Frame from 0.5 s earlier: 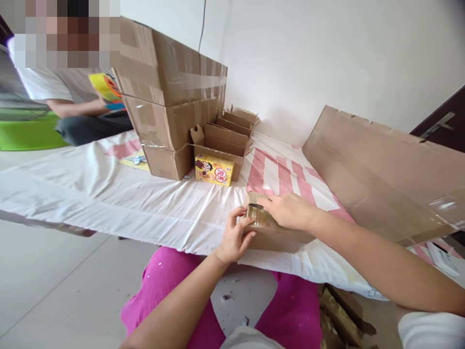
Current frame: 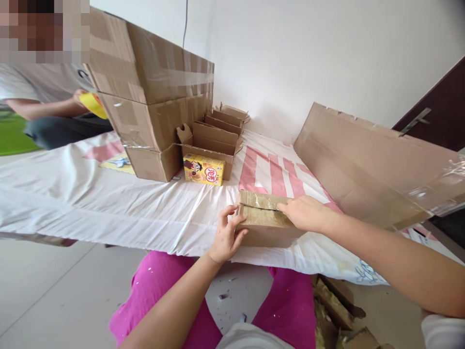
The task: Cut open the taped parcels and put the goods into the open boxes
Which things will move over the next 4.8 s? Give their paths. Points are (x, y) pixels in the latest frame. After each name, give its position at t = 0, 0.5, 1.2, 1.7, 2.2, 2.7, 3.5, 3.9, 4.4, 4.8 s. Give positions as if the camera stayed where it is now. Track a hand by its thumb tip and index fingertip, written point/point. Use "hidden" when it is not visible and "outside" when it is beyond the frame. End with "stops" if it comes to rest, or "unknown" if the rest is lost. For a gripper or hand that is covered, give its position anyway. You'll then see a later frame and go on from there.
green utility knife: (291, 205) (324, 206) (310, 221) (267, 208) (330, 203) (321, 216) (323, 262) (316, 257) stops
left hand: (244, 229)/(245, 218) (244, 229)/(245, 219) (246, 233)/(240, 214) (247, 233)/(250, 224) (246, 232)/(250, 224) (243, 231)/(234, 215) (242, 237)/(247, 227) (243, 220)/(241, 208) (243, 223)/(245, 209) (243, 223)/(245, 209)
right hand: (292, 212)/(283, 212) (328, 208)/(322, 210) (301, 236)/(299, 220) (268, 210)/(268, 211) (293, 216)/(290, 217) (319, 220)/(323, 225) (301, 238)/(298, 232) (314, 216)/(308, 208) (283, 219)/(281, 207) (290, 210)/(282, 207)

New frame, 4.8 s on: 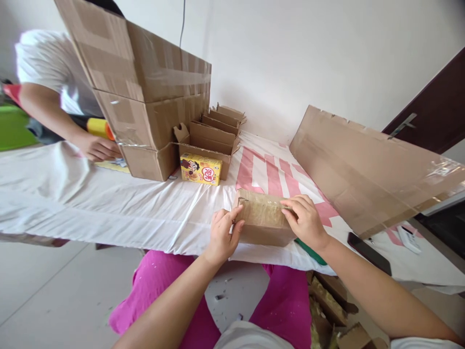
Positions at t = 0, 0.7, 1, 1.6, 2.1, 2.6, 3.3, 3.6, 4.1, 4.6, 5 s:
left hand: (241, 220)/(243, 207) (241, 221)/(243, 212) (240, 220)/(242, 213) (247, 221)/(243, 210) (247, 222)/(245, 211) (246, 222)/(248, 217) stops
right hand: (287, 208)/(279, 205) (286, 208)/(282, 212) (283, 201)/(283, 207) (292, 207)/(285, 206) (274, 213)/(269, 215) (265, 210)/(269, 211) (266, 211)/(266, 211) (267, 203)/(267, 203) (281, 215)/(280, 211) (277, 214)/(280, 216) (277, 209)/(275, 203)

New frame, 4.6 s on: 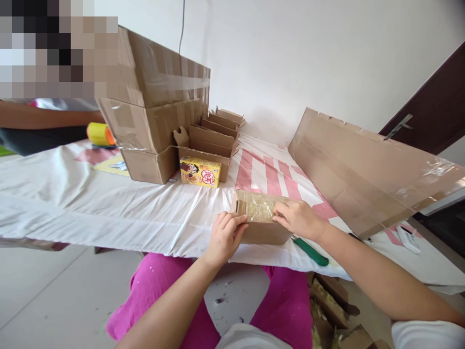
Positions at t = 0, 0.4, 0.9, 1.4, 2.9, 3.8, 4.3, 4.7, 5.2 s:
left hand: (245, 224)/(247, 219) (243, 226)/(247, 221) (240, 243)/(248, 226) (242, 203)/(246, 197) (241, 203)/(243, 194) (241, 204)/(244, 200) stops
right hand: (276, 215)/(279, 217) (275, 210)/(274, 205) (276, 242)/(278, 241) (263, 206)/(264, 196) (250, 204)/(251, 197) (265, 200)/(266, 204) (275, 199)/(277, 204) (290, 196)/(291, 199) (263, 203)/(269, 203)

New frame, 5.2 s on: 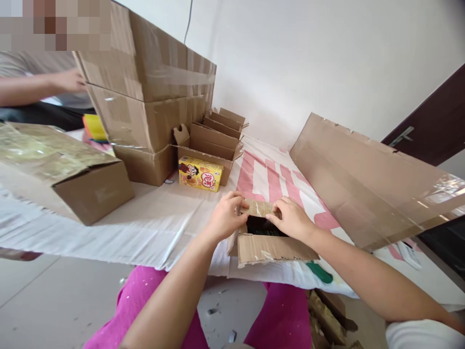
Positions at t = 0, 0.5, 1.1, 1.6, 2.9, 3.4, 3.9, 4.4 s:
right hand: (269, 214)/(276, 214) (281, 207)/(284, 212) (312, 205)/(315, 206) (338, 233)/(334, 234) (296, 230)/(297, 227) (305, 221)/(298, 216) (288, 230)/(283, 229) (272, 210)/(267, 212)

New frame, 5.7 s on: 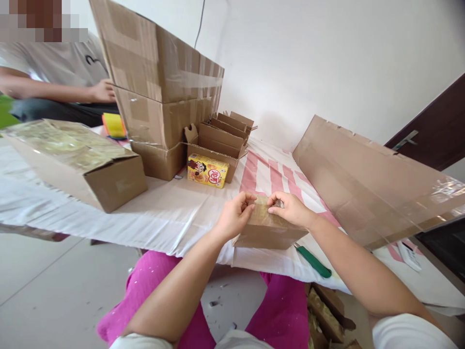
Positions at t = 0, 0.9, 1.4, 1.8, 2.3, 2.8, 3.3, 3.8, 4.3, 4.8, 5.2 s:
small taped cardboard box: (267, 225) (277, 231) (278, 235) (280, 230) (277, 228) (280, 230) (280, 232) (278, 230) (277, 227) stops
green utility knife: (313, 261) (313, 261) (313, 261) (313, 261) (313, 261) (313, 261) (313, 261) (313, 261) (313, 261) (309, 256) (306, 253)
left hand: (253, 206)/(255, 201) (274, 211)/(273, 210) (275, 214)/(276, 212) (274, 211)/(271, 207) (269, 210)/(270, 208) (289, 209)/(290, 211) (290, 223)/(287, 222) (285, 218)/(285, 221) (274, 212)/(280, 214) (266, 208)/(271, 209) (270, 209)/(273, 207)
right hand: (269, 210)/(269, 205) (279, 210)/(278, 211) (279, 214)/(278, 216) (298, 209)/(296, 204) (292, 217)/(289, 205) (299, 218)/(300, 210) (296, 216)/(295, 213) (294, 216)/(292, 214) (303, 220)/(294, 219) (302, 234)/(301, 235) (306, 257)/(304, 247)

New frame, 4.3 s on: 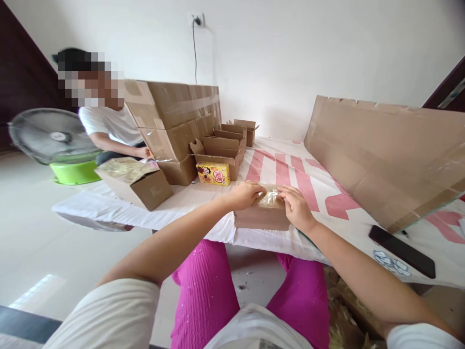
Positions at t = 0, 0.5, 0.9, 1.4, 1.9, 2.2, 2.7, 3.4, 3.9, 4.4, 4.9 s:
green utility knife: (308, 238) (307, 235) (307, 233) (310, 226) (273, 229) (270, 227) (270, 228) (264, 222) (266, 219) (264, 206) (262, 194)
left hand: (258, 195)/(266, 197) (253, 193)/(259, 193) (257, 193)/(262, 192) (259, 198)/(262, 195) (262, 200)/(260, 198) (262, 199)/(262, 199) (262, 201)/(262, 201) (261, 199)/(259, 200) stops
right hand: (286, 199)/(276, 199) (281, 210)/(281, 211) (308, 238)/(308, 229) (310, 233)/(309, 216) (277, 237)/(271, 218) (275, 235)/(269, 217) (274, 237)/(268, 218) (269, 233)/(266, 215) (266, 227)/(267, 211) unknown

